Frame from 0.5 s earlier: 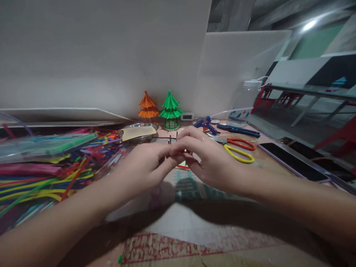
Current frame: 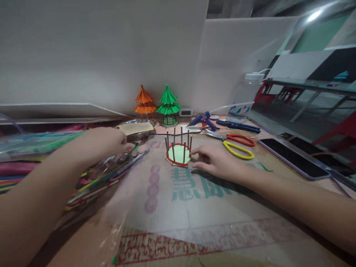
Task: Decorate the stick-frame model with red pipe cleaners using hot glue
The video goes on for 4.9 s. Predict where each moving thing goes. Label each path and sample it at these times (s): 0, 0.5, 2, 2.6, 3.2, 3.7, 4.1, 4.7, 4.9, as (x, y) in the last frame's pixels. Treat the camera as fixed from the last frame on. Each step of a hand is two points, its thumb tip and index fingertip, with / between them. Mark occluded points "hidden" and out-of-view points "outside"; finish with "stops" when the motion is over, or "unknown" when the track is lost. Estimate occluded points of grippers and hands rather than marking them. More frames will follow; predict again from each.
round stick-frame model with green base: (179, 151) (179, 150) (182, 152) (186, 154) (188, 153) (189, 154) (189, 153) (187, 153) (186, 153)
right hand: (193, 164)/(192, 157) (188, 163)/(184, 159) (188, 167)/(187, 166) (194, 162)/(191, 165) (193, 165)/(193, 169) (192, 174)/(184, 167) (192, 175)/(185, 168) (191, 172)/(188, 170) (190, 170)/(190, 169)

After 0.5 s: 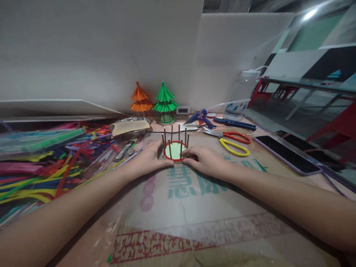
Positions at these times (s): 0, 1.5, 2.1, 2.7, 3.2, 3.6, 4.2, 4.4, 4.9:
round stick-frame model with green base: (175, 148) (177, 150) (182, 151) (184, 151) (184, 151) (185, 151) (183, 151) stops
left hand: (175, 163)/(174, 143) (178, 164)/(175, 166) (175, 165)/(178, 163) (179, 164)/(178, 165) (177, 164)/(176, 166) (176, 164)/(179, 164) (177, 163)/(176, 163) (179, 165)/(176, 167) (180, 164)/(181, 165)
right hand: (184, 161)/(180, 157) (184, 165)/(183, 164) (190, 160)/(187, 163) (189, 163)/(189, 166) (188, 172)/(180, 165) (187, 172)/(181, 166) (187, 169)/(184, 167) (186, 167)/(186, 167) (187, 163)/(183, 162)

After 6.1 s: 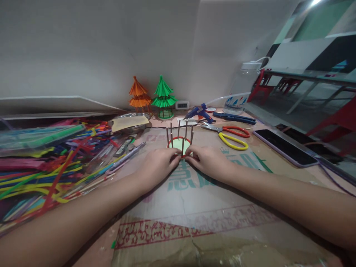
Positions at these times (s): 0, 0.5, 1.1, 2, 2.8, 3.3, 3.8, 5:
left hand: (179, 157)/(181, 158) (179, 160)/(180, 160) (181, 157)/(180, 159) (181, 157)/(179, 158) (181, 156)/(179, 157) (180, 157)/(181, 158) (180, 156)/(180, 156) (173, 144)/(172, 133)
right hand: (187, 158)/(186, 154) (188, 156)/(185, 156) (187, 155)/(186, 154) (189, 157)/(184, 158) (188, 156)/(183, 157) (188, 156)/(184, 157) (188, 157)/(184, 157) (194, 143)/(191, 142)

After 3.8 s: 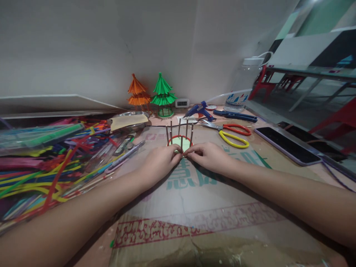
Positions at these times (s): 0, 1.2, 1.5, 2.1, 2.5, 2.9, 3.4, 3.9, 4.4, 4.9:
long red pipe cleaner: (60, 173) (60, 173) (60, 173) (60, 173) (60, 173) (60, 173) (60, 173) (60, 173) (46, 160) hidden
left hand: (180, 155)/(180, 155) (172, 142)/(171, 131) (177, 142)/(183, 132) (171, 142)/(168, 122) (170, 146)/(180, 134) (170, 146)/(181, 133) (172, 146)/(179, 132) (168, 137)/(173, 124) (78, 146)/(76, 143) (102, 81)/(108, 93)
right hand: (187, 155)/(184, 156) (193, 141)/(191, 140) (187, 146)/(185, 146) (188, 149)/(184, 151) (189, 147)/(185, 147) (189, 147)/(185, 148) (189, 147)/(186, 148) (188, 148)/(190, 152) (189, 144)/(191, 147) (202, 118)/(203, 129)

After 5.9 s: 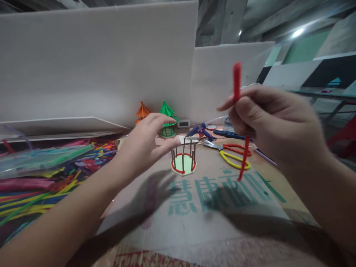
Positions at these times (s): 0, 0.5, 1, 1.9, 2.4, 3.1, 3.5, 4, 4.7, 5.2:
long red pipe cleaner: (245, 130) (209, 133) (202, 152) (201, 139) (198, 150) (202, 149) (204, 141) (201, 152) (200, 162) (220, 150)
left hand: (180, 144)/(177, 127) (180, 168)/(170, 136) (184, 173)/(179, 151) (178, 158)/(176, 144) (181, 162)/(183, 156) (179, 167)/(175, 139) (174, 162)/(174, 140) (176, 156)/(180, 156) (180, 162)/(182, 153) (180, 162)/(182, 154)
right hand: (230, 103)/(217, 113) (201, 136)/(199, 139) (195, 159)/(196, 163) (203, 136)/(197, 139) (193, 151)/(185, 151) (194, 152)/(194, 156) (196, 144)/(191, 144) (198, 154)/(189, 153) (196, 163)/(192, 163) (205, 133)/(205, 142)

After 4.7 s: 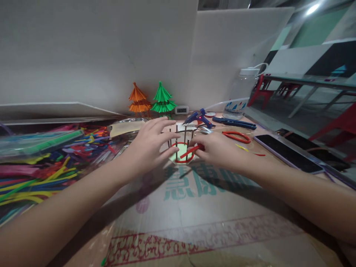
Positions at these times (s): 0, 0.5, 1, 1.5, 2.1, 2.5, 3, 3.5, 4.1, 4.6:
round stick-frame model with green base: (181, 150) (181, 150) (181, 150) (181, 150) (181, 150) (181, 150) (181, 151) (190, 157) stops
long red pipe cleaner: (199, 148) (229, 129) (251, 125) (200, 144) (235, 124) (242, 126) (204, 134) (198, 131) (197, 149) (198, 149)
left hand: (177, 147)/(180, 138) (177, 147)/(180, 139) (176, 145)/(180, 134) (174, 142)/(177, 130) (172, 138)/(175, 129) (160, 133)/(170, 123) (173, 150)/(173, 154) (183, 156)/(177, 158) (184, 152)/(185, 149) (186, 153)/(187, 151)
right hand: (195, 148)/(190, 149) (208, 113)/(206, 125) (220, 112)/(214, 106) (191, 148)/(182, 139) (215, 105)/(217, 119) (212, 118)/(219, 123) (197, 139)/(191, 134) (205, 129)/(193, 131) (202, 144)/(194, 144) (203, 147)/(193, 146)

